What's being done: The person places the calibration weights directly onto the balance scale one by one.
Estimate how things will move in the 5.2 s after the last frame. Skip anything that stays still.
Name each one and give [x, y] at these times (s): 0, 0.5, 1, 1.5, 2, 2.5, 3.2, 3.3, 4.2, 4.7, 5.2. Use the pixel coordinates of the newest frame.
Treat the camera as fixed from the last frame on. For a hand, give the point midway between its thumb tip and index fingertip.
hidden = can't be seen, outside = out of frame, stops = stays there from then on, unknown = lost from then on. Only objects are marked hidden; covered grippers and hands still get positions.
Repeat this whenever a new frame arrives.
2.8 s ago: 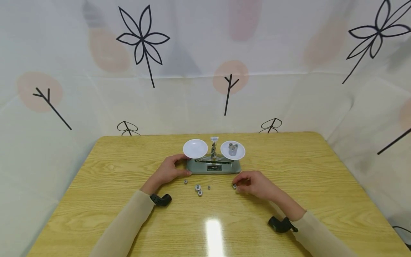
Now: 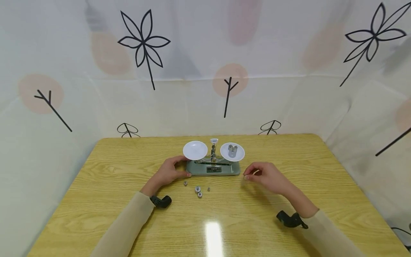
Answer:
medium silver calibration weight: [245, 178] [247, 170] [248, 162] [243, 155] [240, 153] [236, 154] stops
right hand: [251, 178] [253, 171] [254, 162] [249, 155] [245, 153] [242, 154] [243, 154] [243, 154] [250, 150] [253, 151] [252, 156]

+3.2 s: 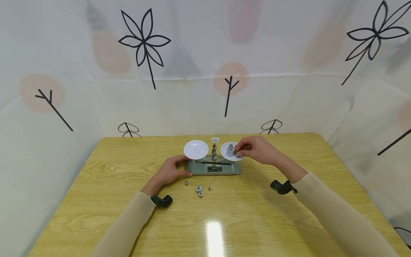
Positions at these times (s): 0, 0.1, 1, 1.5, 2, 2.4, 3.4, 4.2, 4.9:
right hand: [244, 153] [244, 153] [251, 149] [253, 150] [253, 156] [250, 161] [241, 167] stops

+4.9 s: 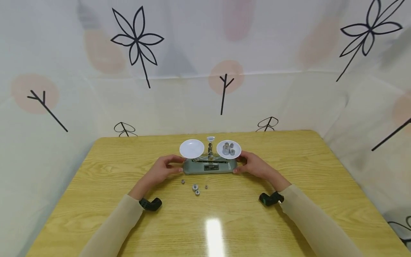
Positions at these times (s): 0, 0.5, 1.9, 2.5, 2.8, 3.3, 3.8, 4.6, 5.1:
small silver calibration weight: [183, 181] [183, 181] [183, 183] [183, 183] [181, 184] [182, 181] [178, 173] [176, 158] [181, 153]
left hand: [189, 166] [191, 177] [190, 183] [190, 185] [189, 185] [188, 181] [185, 174] [183, 160] [187, 154]

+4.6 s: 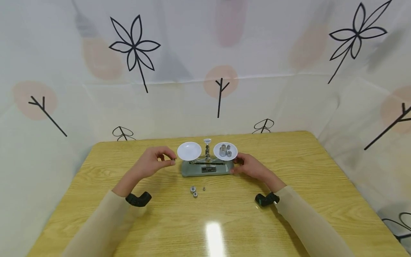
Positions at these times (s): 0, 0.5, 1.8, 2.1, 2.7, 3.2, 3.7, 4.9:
small silver calibration weight: [174, 161] [179, 155] [189, 151] stops
left hand: [181, 162] [185, 156] [195, 153] [196, 152] [197, 151] [193, 150] [186, 152] [184, 171]

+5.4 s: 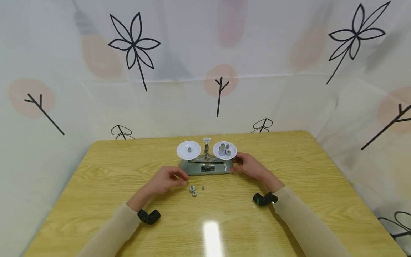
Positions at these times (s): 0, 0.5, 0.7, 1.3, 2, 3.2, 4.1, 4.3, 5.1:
left hand: [192, 182] [198, 189] stops

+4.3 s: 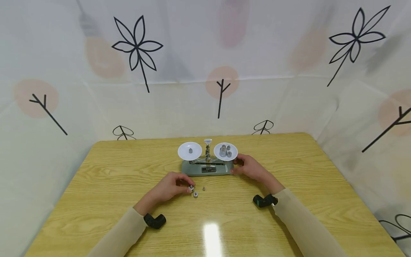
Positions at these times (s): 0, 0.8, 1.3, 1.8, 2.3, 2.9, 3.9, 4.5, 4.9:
large silver calibration weight: [191, 188] [190, 188] [186, 184] [181, 176] [176, 167] [174, 159] [182, 151] [185, 150] [187, 152]
left hand: [199, 190] [198, 191] [194, 186] [188, 177] [182, 169] [181, 160] [188, 153] [191, 152] [194, 154]

